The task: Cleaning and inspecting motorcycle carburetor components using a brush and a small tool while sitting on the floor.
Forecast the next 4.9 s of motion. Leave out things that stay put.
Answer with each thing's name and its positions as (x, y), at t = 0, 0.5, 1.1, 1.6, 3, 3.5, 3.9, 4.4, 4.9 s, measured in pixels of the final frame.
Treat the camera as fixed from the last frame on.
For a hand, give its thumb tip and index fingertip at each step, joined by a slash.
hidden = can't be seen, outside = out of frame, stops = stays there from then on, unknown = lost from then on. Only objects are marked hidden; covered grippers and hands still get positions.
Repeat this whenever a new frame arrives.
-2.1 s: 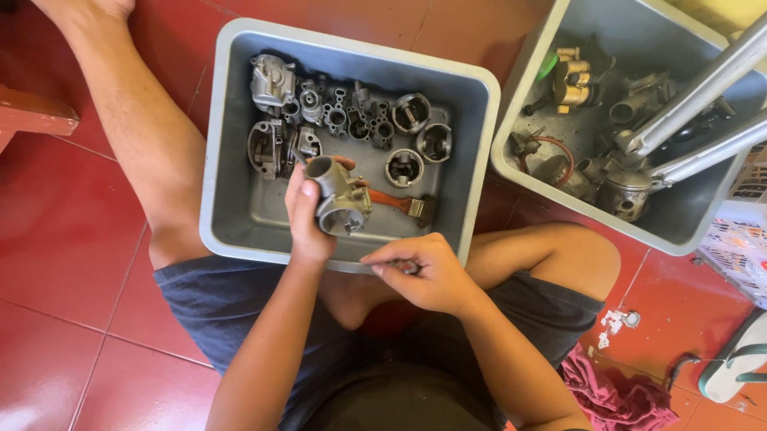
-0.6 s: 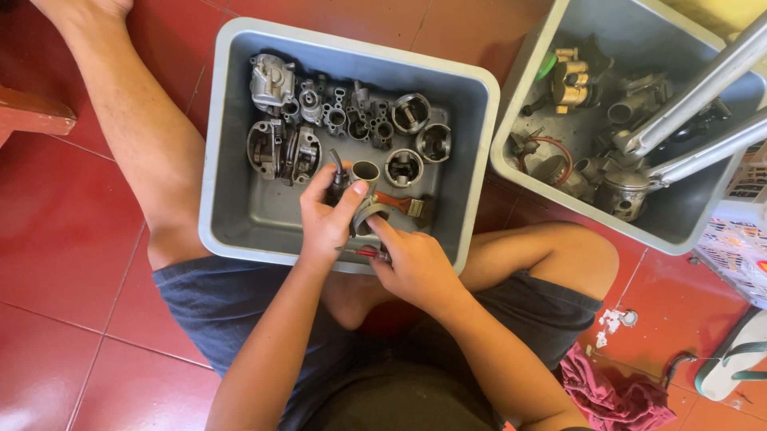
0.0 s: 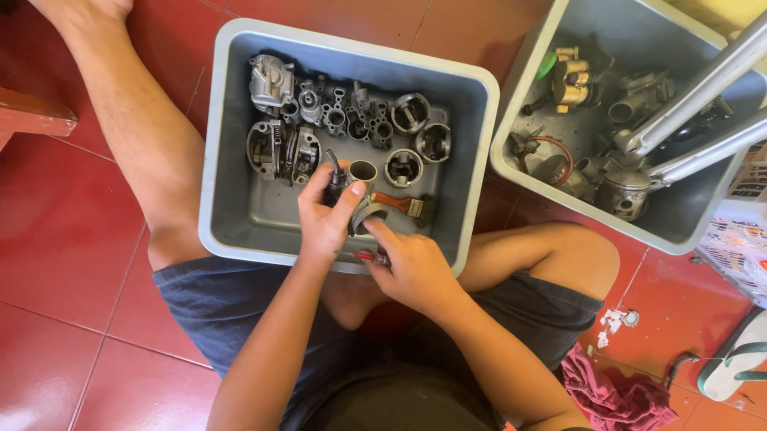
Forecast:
silver carburetor body: (363, 204) (352, 195) (337, 197) (326, 186) (365, 211) (335, 184) (344, 173) (355, 170) (349, 170)
small red-handled tool: (369, 256) (393, 239) (399, 228) (397, 213) (376, 246) (401, 203) (397, 210) (389, 211) (385, 214)
left hand: (363, 187)/(354, 174) (340, 172)/(346, 169) (293, 167)/(326, 166) (280, 160)/(319, 159) (367, 184)/(362, 182) (298, 151)/(326, 170) (350, 169)/(325, 164) (356, 173)/(342, 156) (334, 164)/(324, 150)
right hand: (371, 262)/(364, 220) (373, 254)/(373, 242) (385, 244)/(379, 228) (398, 232)/(392, 198) (364, 257)/(375, 251) (386, 219)/(388, 194) (381, 220)/(385, 209) (388, 223)/(385, 204) (394, 222)/(387, 210)

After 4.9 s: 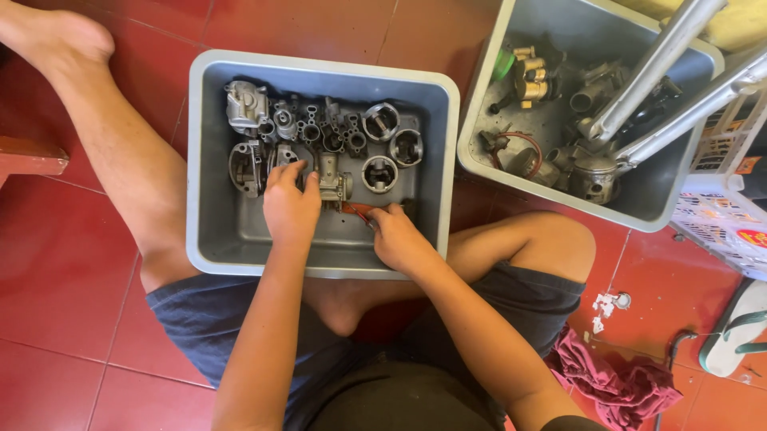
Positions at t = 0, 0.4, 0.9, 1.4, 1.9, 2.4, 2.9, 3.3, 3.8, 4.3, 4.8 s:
silver carburetor body: (330, 182) (333, 184) (315, 169) (339, 197) (345, 222) (342, 222) (349, 231) stops
small red-handled tool: (368, 221) (360, 240) (360, 240) (360, 240) hidden hidden hidden hidden hidden hidden hidden
orange-handled brush: (362, 210) (368, 213) (362, 234) (429, 181) (396, 219) (408, 183) (351, 218) (352, 205) (347, 221) (384, 197) (388, 200)
left hand: (315, 178)/(305, 166) (325, 189)/(314, 175) (315, 170)/(298, 168) (327, 182)/(330, 180) (325, 193)/(342, 180) (321, 196)/(335, 181) (317, 206)/(345, 196) (318, 206)/(349, 193) (315, 205)/(349, 196) (319, 201)/(350, 196) (334, 208)/(350, 201)
right hand: (377, 228)/(371, 217) (383, 235)/(369, 227) (384, 237)/(381, 232) (421, 183)/(423, 173) (373, 236)/(387, 231) (393, 209)/(397, 201) (347, 244)/(358, 241) (361, 216)/(366, 206) (356, 237)/(355, 235) (385, 206)/(386, 199) (380, 213)/(384, 203)

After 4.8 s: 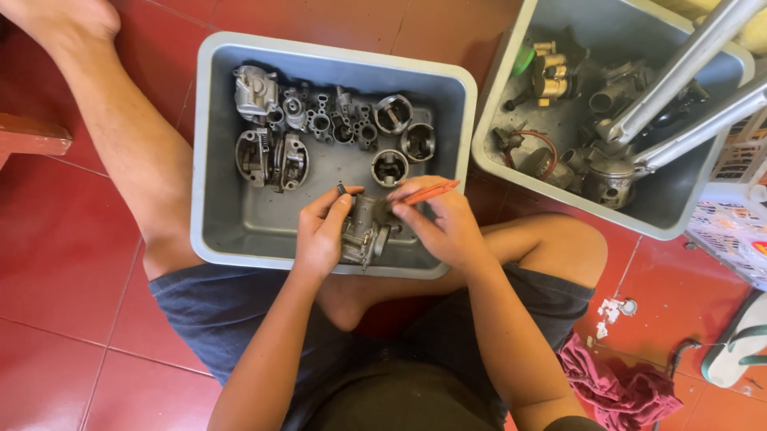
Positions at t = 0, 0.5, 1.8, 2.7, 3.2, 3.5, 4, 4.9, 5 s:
silver carburetor body: (363, 231) (357, 230) (365, 213) (351, 224) (355, 220) (350, 221) stops
orange-handled brush: (417, 196) (436, 191) (431, 188) (410, 226) (403, 222) (402, 221) (420, 195) (434, 193) (417, 196)
left hand: (346, 202)/(362, 196) (319, 188)/(358, 185) (345, 176)/(353, 178) (328, 169)/(362, 187) (327, 175)/(360, 190) (323, 170)/(363, 186) (319, 173)/(364, 189) (311, 177)/(361, 187) (311, 175)/(364, 187)
right hand: (394, 209)/(398, 200) (405, 209)/(404, 201) (401, 201)/(408, 186) (377, 223)/(387, 216) (375, 211)/(383, 206) (375, 217)/(380, 213) (386, 215)/(394, 201) (398, 208)/(402, 202) (394, 220)/(402, 220)

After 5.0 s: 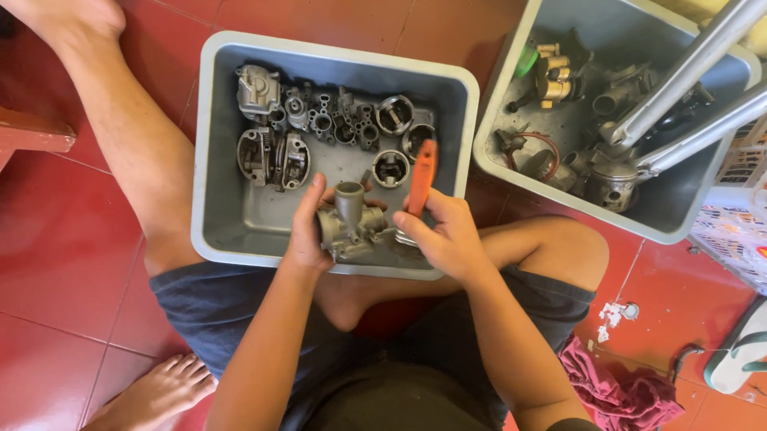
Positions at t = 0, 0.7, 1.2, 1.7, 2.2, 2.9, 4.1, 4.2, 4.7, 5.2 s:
silver carburetor body: (350, 223) (342, 196) (333, 194) (334, 192) (346, 187) (344, 188) (350, 187) (344, 185) (356, 180) (349, 181)
orange-handled brush: (417, 194) (423, 207) (390, 218) (419, 197) (431, 206) (410, 191) (407, 192) (424, 186) (417, 195) (416, 196)
left hand: (312, 173)/(365, 185) (318, 175)/(333, 178) (307, 177)/(323, 176) (306, 176)/(329, 178) (324, 169)/(341, 177) (323, 188)/(340, 185) (328, 183)/(342, 183) (325, 182)/(338, 181) (333, 167)/(352, 170) (326, 173)/(344, 171)
right hand: (394, 218)/(402, 218) (384, 209)/(395, 202) (363, 220)/(376, 213) (395, 199)/(408, 208) (398, 203)/(408, 199) (384, 201)/(390, 201) (373, 200)/(379, 200) (390, 193)/(393, 192) (380, 196)/(388, 198) (388, 207)/(393, 205)

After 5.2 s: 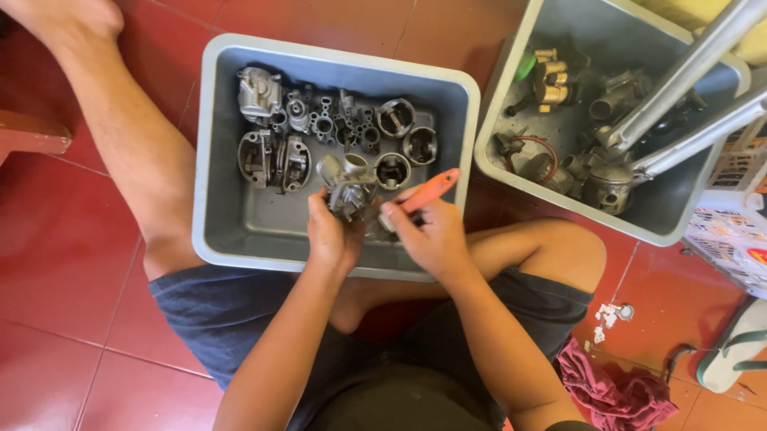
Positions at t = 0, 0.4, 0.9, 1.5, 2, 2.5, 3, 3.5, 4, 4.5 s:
silver carburetor body: (348, 184) (343, 193) (342, 197) (340, 212) (342, 217) (344, 219) (353, 229) (360, 236) (356, 235) (346, 204)
orange-handled brush: (415, 200) (434, 193) (401, 217) (430, 218) (447, 223) (437, 231) (459, 189) (429, 195) (430, 198) (396, 242)
left hand: (324, 176)/(342, 175) (323, 189)/(341, 189) (326, 193)/(357, 190) (319, 192)/(352, 201) (327, 191)/(352, 216) (331, 194)/(358, 201) (331, 206)/(366, 206) (342, 214)/(356, 201) (338, 203)/(350, 206) (316, 165)/(350, 179)
right hand: (387, 211)/(392, 209) (400, 198)/(403, 196) (366, 222)/(374, 216) (386, 233)/(393, 218) (409, 208)/(427, 200) (385, 232)/(400, 218) (429, 191)/(433, 189) (400, 208)/(396, 201) (399, 204)/(387, 205) (353, 245)/(357, 224)

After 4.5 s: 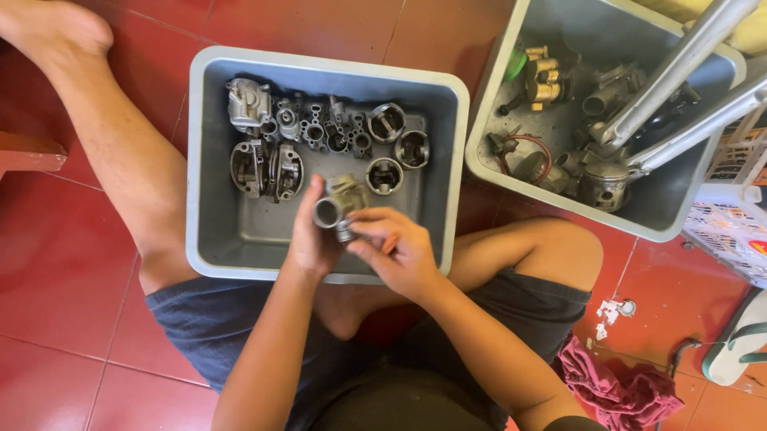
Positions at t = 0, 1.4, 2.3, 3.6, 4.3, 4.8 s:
silver carburetor body: (339, 207) (330, 216) (337, 212) (328, 181) (325, 190) (325, 190)
orange-handled brush: (389, 244) (403, 216) (412, 198) (369, 197) (602, 141) (547, 132)
red ring gasket: (525, 159) (525, 159) (525, 159) (525, 159) (546, 155) hidden
left hand: (308, 170)/(344, 182) (293, 175)/(349, 193) (307, 168)/(350, 191) (330, 190)/(297, 199) (542, 133)/(540, 124) (537, 120)/(510, 122)
right hand: (346, 248)/(350, 227) (373, 218)/(384, 210) (385, 214)/(388, 205) (367, 217)/(364, 199) (569, 152)/(562, 144) (537, 157)/(537, 147)

